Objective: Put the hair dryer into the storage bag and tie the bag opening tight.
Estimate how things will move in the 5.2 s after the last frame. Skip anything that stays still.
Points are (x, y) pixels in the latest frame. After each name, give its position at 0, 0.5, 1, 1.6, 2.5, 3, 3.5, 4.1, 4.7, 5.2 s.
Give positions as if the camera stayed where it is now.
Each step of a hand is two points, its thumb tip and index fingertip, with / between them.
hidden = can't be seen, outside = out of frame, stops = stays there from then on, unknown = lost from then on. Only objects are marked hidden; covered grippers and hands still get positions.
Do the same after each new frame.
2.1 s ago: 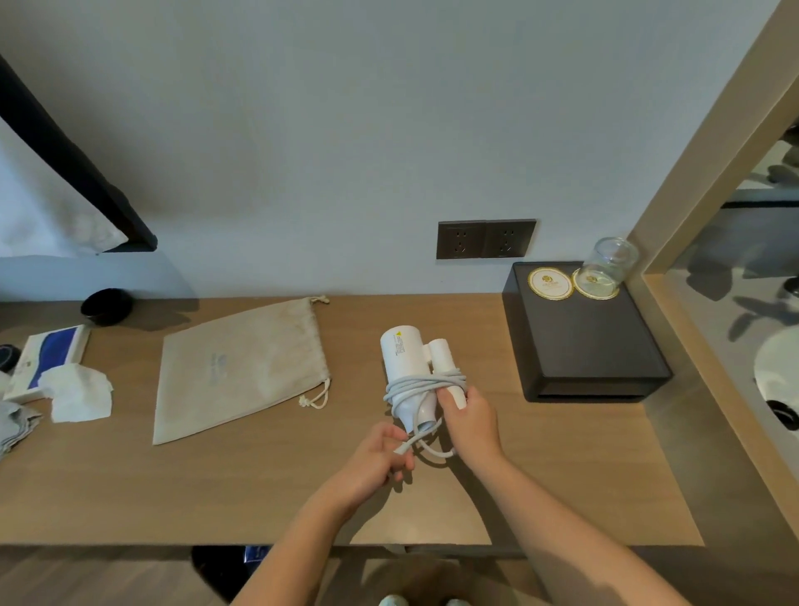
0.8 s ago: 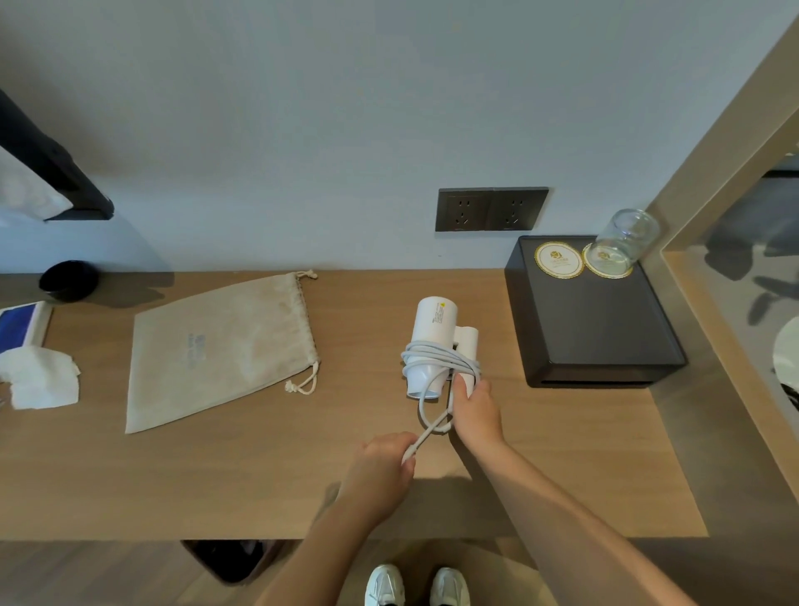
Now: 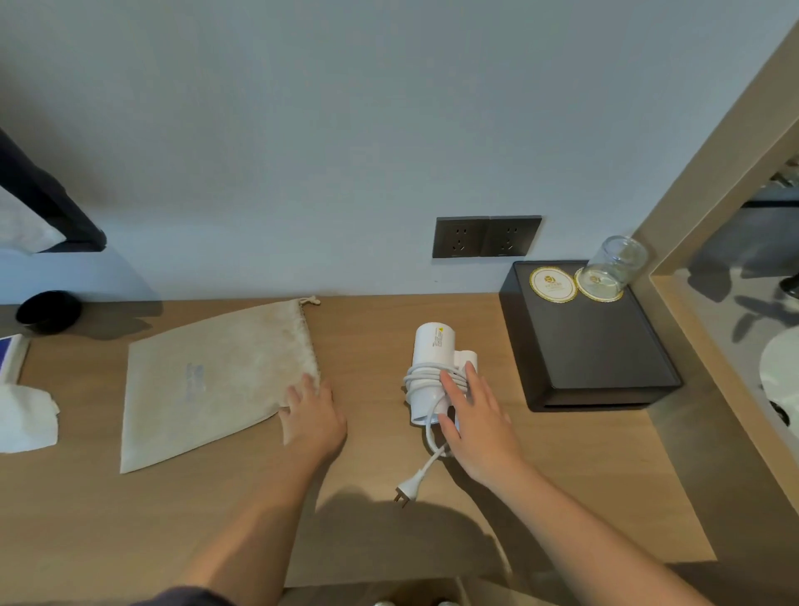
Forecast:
white hair dryer with cord: (437, 374) (435, 376) (441, 374) (451, 410) (430, 478) (414, 463) (391, 458) (372, 441) (374, 398) (361, 342)
beige drawstring storage bag: (215, 379) (284, 390) (285, 387) (281, 396) (358, 392) (358, 417) (361, 409) (355, 411) (306, 418) (346, 390)
left hand: (336, 409)/(323, 381) (322, 499)/(324, 502) (316, 480)/(320, 466) (320, 414)/(315, 431) (435, 408)/(426, 409) (414, 451)/(411, 443) (376, 434)/(379, 446) (332, 410)/(341, 424) (287, 333)/(291, 345) (267, 258)/(272, 272)
right hand: (441, 408)/(445, 368) (439, 412)/(444, 371) (447, 420)/(459, 409) (485, 444)/(480, 436) (457, 481)/(456, 459) (436, 470)/(432, 468) (405, 458)/(405, 462) (406, 435)/(394, 422) (380, 325)/(384, 340) (383, 270)/(380, 287)

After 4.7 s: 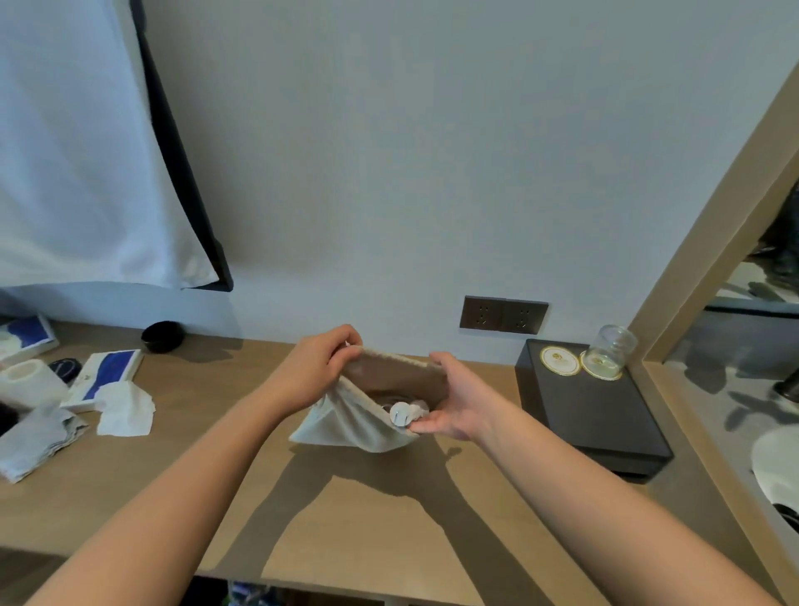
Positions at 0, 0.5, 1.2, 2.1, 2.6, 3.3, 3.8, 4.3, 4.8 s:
white hair dryer with cord: (404, 412) (402, 364) (420, 398) hidden hidden hidden hidden hidden hidden
beige drawstring storage bag: (360, 409) (390, 392) (404, 403) (416, 440) (417, 439) (416, 442) (418, 443) (419, 450) (420, 428)
left hand: (357, 347)/(358, 355) (352, 299)/(352, 309) (379, 362)/(377, 372) (375, 503)/(364, 508) (375, 501)/(363, 511) (349, 495)/(350, 507) (306, 494)/(309, 500) (367, 522)/(361, 527) (374, 468)/(371, 490)
right hand: (416, 355)/(416, 372) (423, 316)/(420, 328) (423, 378)/(455, 369) (464, 505)/(459, 493) (485, 497)/(472, 478) (497, 492)/(491, 490) (522, 505)/(518, 515) (501, 512)/(496, 506) (479, 474)/(482, 496)

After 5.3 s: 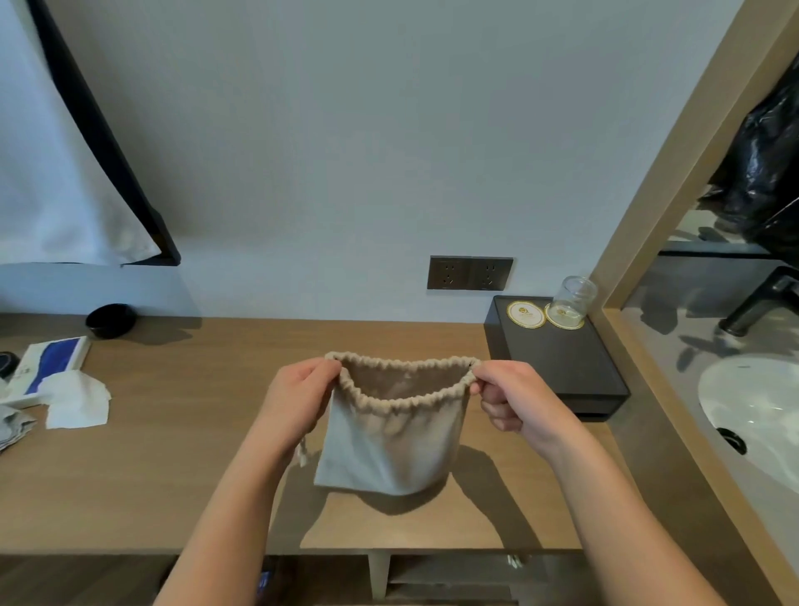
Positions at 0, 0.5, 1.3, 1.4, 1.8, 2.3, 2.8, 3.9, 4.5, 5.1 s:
beige drawstring storage bag: (393, 430) (400, 444) (394, 450) (395, 450) (396, 457) (396, 453) (398, 454) (398, 454) (399, 452) (411, 446)
left hand: (336, 366)/(321, 391) (321, 355)/(298, 388) (325, 342)/(305, 378) (319, 346)/(301, 384) (370, 376)/(338, 410) (355, 370)/(326, 406) (337, 364)/(314, 402) (338, 373)/(306, 408) (372, 380)/(368, 409) (381, 361)/(371, 402)
right hand: (479, 377)/(479, 390) (504, 364)/(519, 392) (456, 370)/(467, 409) (461, 365)/(466, 399) (469, 385)/(468, 414) (460, 361)/(498, 393) (467, 369)/(470, 406) (469, 370)/(496, 411) (436, 377)/(442, 412) (437, 365)/(463, 393)

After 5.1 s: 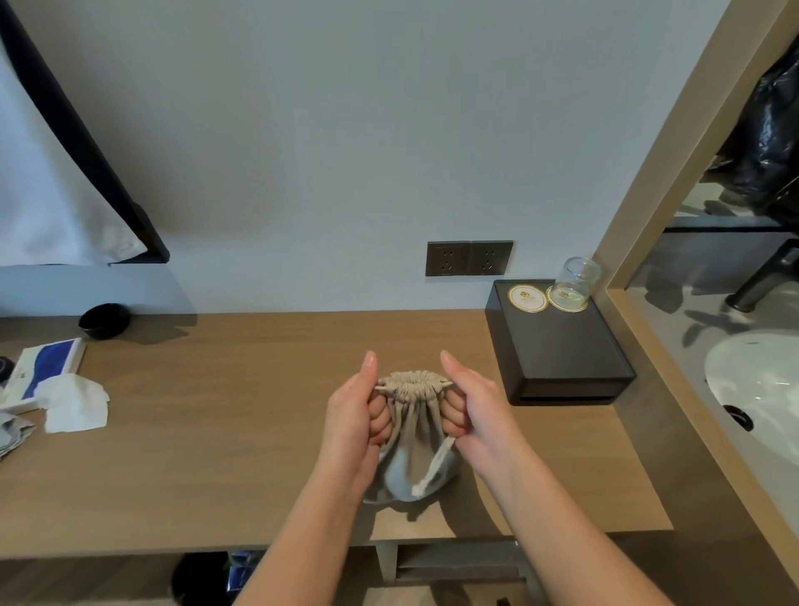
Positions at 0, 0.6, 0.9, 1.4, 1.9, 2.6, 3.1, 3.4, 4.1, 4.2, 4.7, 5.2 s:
beige drawstring storage bag: (412, 442) (411, 422) (411, 451) (412, 424) (419, 371) (411, 398) (409, 427) (415, 438) (417, 447) (416, 446) (415, 443) (414, 437)
left hand: (378, 357)/(370, 399) (403, 343)/(380, 381) (414, 377)/(387, 413) (426, 342)/(391, 385) (392, 309)/(417, 333) (393, 318)/(374, 357) (387, 312)/(360, 355) (404, 287)/(366, 317) (462, 257)/(414, 278) (453, 250)/(409, 270) (412, 276)/(403, 274) (412, 352)/(420, 348)
right hand: (437, 357)/(464, 386) (448, 341)/(474, 369) (448, 364)/(477, 392) (423, 343)/(458, 391) (451, 312)/(465, 350) (440, 318)/(466, 357) (457, 314)/(442, 353) (424, 333)/(420, 358) (418, 363)/(403, 385) (408, 369)/(400, 388) (412, 351)/(406, 380) (419, 337)/(415, 371)

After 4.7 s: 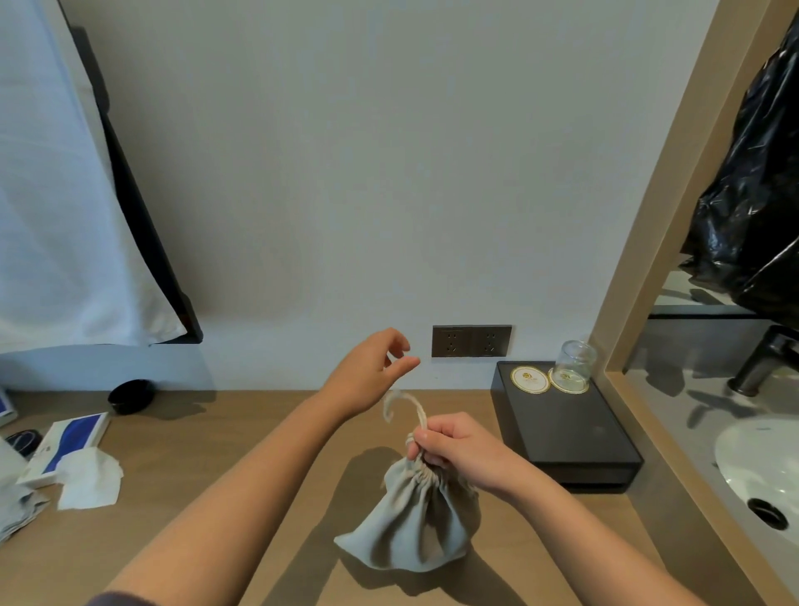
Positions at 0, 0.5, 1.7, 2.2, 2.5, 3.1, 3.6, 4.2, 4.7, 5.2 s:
beige drawstring storage bag: (416, 520) (415, 514) (415, 515) (410, 522) (409, 520) (407, 520) (409, 527) (404, 533) (405, 534) (410, 529)
left hand: (416, 358)/(408, 356) (414, 428)/(421, 424) (409, 454)/(413, 442) (422, 455)/(421, 456) (416, 451)/(418, 456) (414, 438)/(424, 430) (426, 446)/(429, 462) (417, 452)/(421, 463) (407, 444)/(412, 452) (384, 454)/(391, 457)
right hand: (415, 427)/(408, 455) (421, 415)/(417, 447) (426, 429)/(416, 441) (426, 451)/(416, 451) (423, 446)/(424, 442) (436, 439)/(437, 440) (434, 450)/(437, 450) (432, 453)/(436, 456) (433, 455)/(428, 453) (448, 473)/(449, 474)

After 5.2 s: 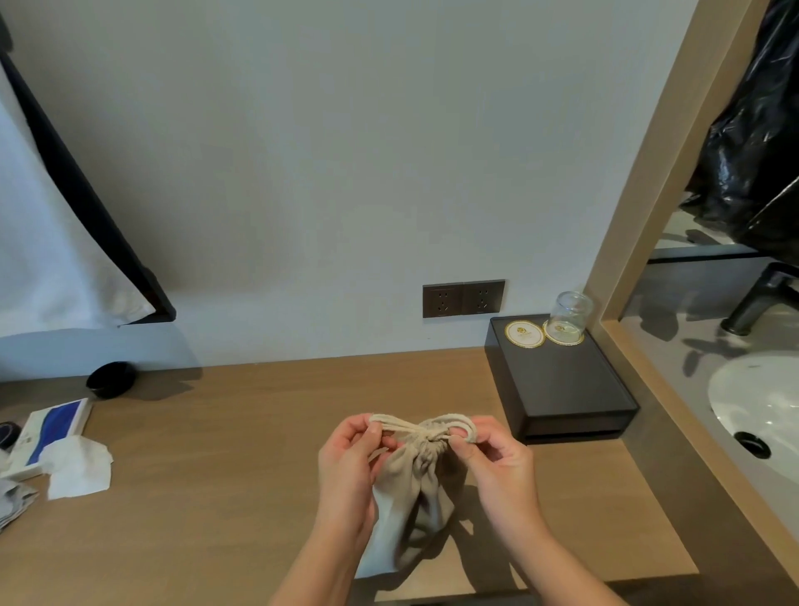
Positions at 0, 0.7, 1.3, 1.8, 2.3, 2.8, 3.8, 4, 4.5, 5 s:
beige drawstring storage bag: (411, 500) (411, 504) (411, 505) (410, 502) (414, 502) (412, 502) (409, 510) (405, 522) (410, 519) (411, 507)
left hand: (379, 425)/(387, 428) (391, 418)/(401, 421) (386, 415)/(397, 420) (386, 417)/(388, 416) (416, 401)/(415, 401) (413, 415)/(426, 404) (418, 428)/(421, 426) (447, 448)/(454, 422) (449, 441)/(448, 433) (429, 422)/(444, 416)
right hand: (446, 439)/(448, 442) (462, 412)/(451, 415) (467, 381)/(468, 420) (457, 379)/(465, 419) (431, 436)/(447, 452) (417, 417)/(415, 447) (439, 428)/(427, 435) (445, 441)/(436, 440) (451, 420)/(440, 411) (444, 413)/(443, 411)

